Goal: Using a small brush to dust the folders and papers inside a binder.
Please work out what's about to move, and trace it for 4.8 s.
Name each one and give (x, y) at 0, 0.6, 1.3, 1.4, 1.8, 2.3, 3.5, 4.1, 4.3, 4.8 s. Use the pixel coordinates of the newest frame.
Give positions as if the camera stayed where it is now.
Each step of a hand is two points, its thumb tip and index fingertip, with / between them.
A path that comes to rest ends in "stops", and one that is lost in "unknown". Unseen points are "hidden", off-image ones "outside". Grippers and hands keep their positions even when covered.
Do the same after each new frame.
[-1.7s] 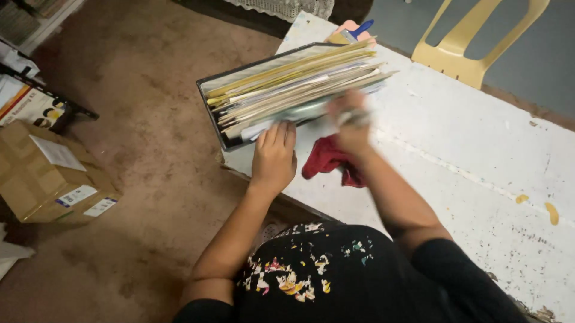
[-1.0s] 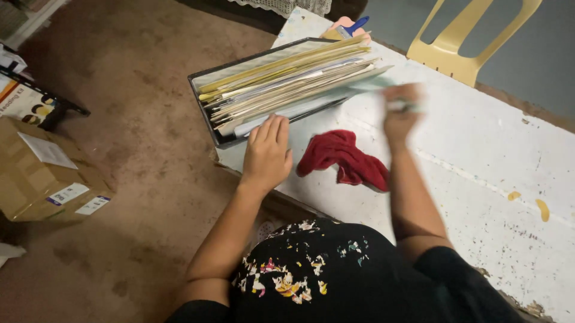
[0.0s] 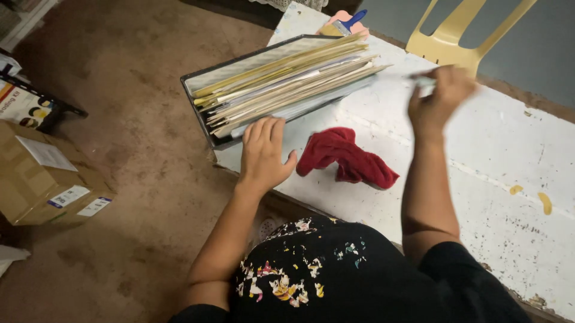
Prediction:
pale green hand brush: (404, 80) (461, 82) (343, 127) (342, 126) (364, 121) (353, 98) (303, 115) (452, 83) (389, 80) (269, 124)
black file box filled with folders and papers: (276, 87) (277, 89) (288, 100) (287, 98) (288, 99) (284, 98) (286, 97) (286, 104) (286, 104) (284, 97)
left hand: (292, 152)/(284, 122) (292, 151)/(285, 126) (280, 149)/(290, 139) (283, 139)/(291, 127) (282, 147)/(293, 133) (282, 133)/(292, 129) (284, 138)/(288, 136) (284, 129)/(292, 135) (287, 136)/(292, 137) (280, 136)/(285, 136)
right hand: (417, 73)/(419, 83) (464, 75)/(471, 85) (337, 123)/(334, 111) (337, 123)/(333, 113) (356, 117)/(358, 106) (368, 100)/(374, 96) (316, 117)/(320, 114) (457, 69)/(463, 83) (405, 73)/(410, 83) (280, 124)/(285, 123)

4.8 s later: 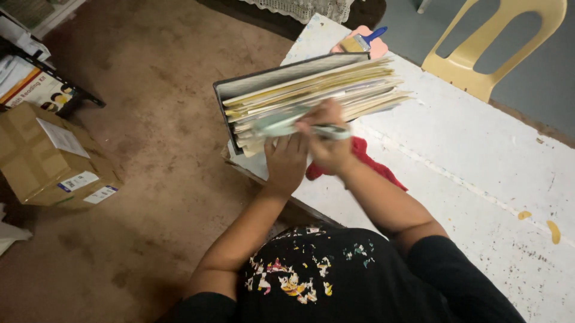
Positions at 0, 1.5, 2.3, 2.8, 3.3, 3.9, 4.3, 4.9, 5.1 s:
pale green hand brush: (295, 123) (421, 90) (395, 80) (292, 102) (349, 94) (465, 81) (343, 102) (294, 119) (403, 91)
black file box filled with folders and papers: (307, 100) (309, 101) (301, 89) (302, 87) (305, 91) (305, 92) (307, 96) (311, 100) (308, 103)
left hand: (300, 137)/(304, 138) (307, 129)/(310, 129) (298, 110)/(303, 111) (297, 111)/(303, 109) (300, 118)/(305, 120) (301, 118)/(305, 119) (301, 121)/(307, 121) (304, 140)/(302, 145) (307, 129)/(306, 131)
right hand: (305, 124)/(310, 123) (433, 82)/(438, 95) (401, 83)/(403, 93) (310, 88)/(319, 89) (356, 84)/(365, 88) (478, 66)/(483, 74) (355, 95)/(365, 98) (301, 135)/(301, 130) (421, 92)/(424, 92)

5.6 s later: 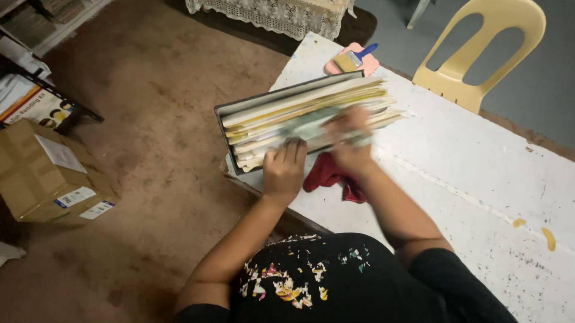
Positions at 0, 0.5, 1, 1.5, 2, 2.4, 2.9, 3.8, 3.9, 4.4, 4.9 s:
pale green hand brush: (322, 126) (382, 111) (430, 101) (389, 102) (346, 115) (334, 114) (411, 98) (363, 100) (406, 90) (387, 101) (346, 116)
left hand: (299, 148)/(303, 144) (302, 145)/(304, 141) (298, 137)/(301, 142) (299, 137)/(300, 138) (302, 144)/(302, 144) (297, 136)/(299, 134) (300, 137)/(299, 138) (300, 135)/(302, 135) (300, 133)/(301, 133) (301, 135)/(302, 138) (302, 142)/(304, 140)
right hand: (333, 125)/(338, 124) (398, 101)/(400, 111) (431, 92)/(435, 102) (388, 101)/(395, 109) (360, 112)/(366, 115) (347, 108)/(347, 112) (414, 92)/(416, 101) (375, 96)/(378, 99) (408, 85)/(413, 91) (395, 94)/(401, 96) (364, 112)/(367, 111)

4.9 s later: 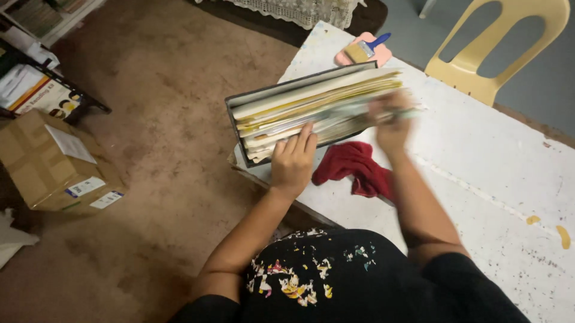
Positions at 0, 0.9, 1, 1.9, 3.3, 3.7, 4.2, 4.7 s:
pale green hand brush: (358, 110) (469, 125) (469, 124) (455, 119) (304, 125) (468, 86) (461, 82) (444, 82)
left hand: (313, 136)/(314, 135) (298, 130)/(301, 123) (298, 131)/(302, 121) (294, 132)/(301, 118) (295, 133)/(300, 123) (297, 129)/(302, 119) stops
right hand: (376, 106)/(380, 105) (489, 116)/(490, 131) (489, 116)/(490, 130) (470, 109)/(472, 124) (326, 113)/(332, 112) (471, 77)/(473, 87) (457, 70)/(464, 81) (442, 73)/(448, 85)

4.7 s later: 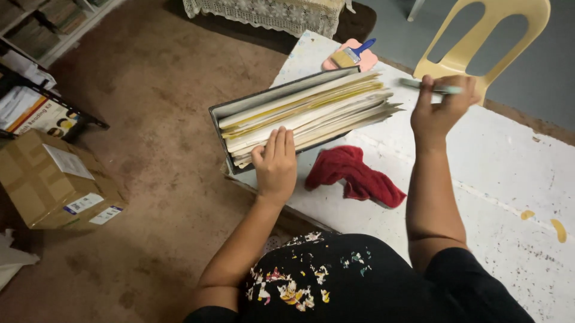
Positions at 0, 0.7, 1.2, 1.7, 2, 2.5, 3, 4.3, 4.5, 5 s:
pale green hand brush: (424, 86) (355, 113) (436, 107) (303, 127) (383, 93) (296, 129) (368, 100) (427, 90) (287, 126) (375, 87)
left hand: (287, 141)/(291, 132) (287, 143)/(291, 133) (284, 145)/(290, 125) (290, 151)/(290, 138) (285, 144)/(288, 130) (287, 152)/(288, 146) (281, 145)/(288, 128) (289, 143)/(292, 130) (290, 149)/(291, 135) (289, 157)/(291, 135)
right hand: (421, 77)/(428, 88) (371, 107)/(379, 108) (448, 95)/(452, 106) (359, 134)/(341, 118) (400, 92)/(406, 89) (311, 129)/(315, 134) (386, 98)/(384, 106) (436, 84)/(440, 93) (305, 121)/(309, 121) (383, 79)/(387, 85)

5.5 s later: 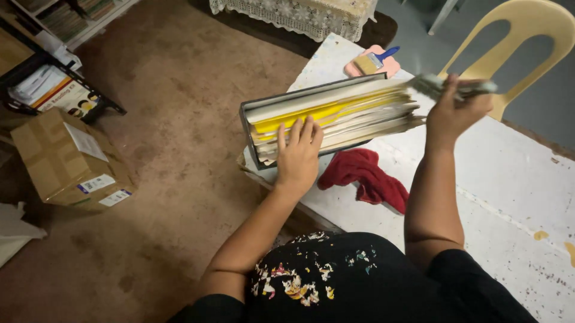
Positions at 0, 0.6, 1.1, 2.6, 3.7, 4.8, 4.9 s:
pale green hand brush: (446, 88) (440, 97) (465, 98) (477, 95) (300, 113) (466, 49) (461, 56)
black file box filled with folders and papers: (330, 118) (331, 119) (330, 123) (331, 121) (331, 121) (324, 110) (322, 107)
left hand: (310, 144)/(317, 127) (311, 153)/(316, 119) (312, 159)/(313, 122) (316, 159)/(314, 120) (316, 163)/(315, 130) (316, 149)/(308, 109) (314, 143)/(307, 105)
right hand: (450, 76)/(453, 86) (451, 91)/(454, 95) (485, 88)/(480, 99) (494, 83)/(498, 91) (311, 124)/(318, 111) (524, 59)/(502, 58) (526, 75)/(502, 71)

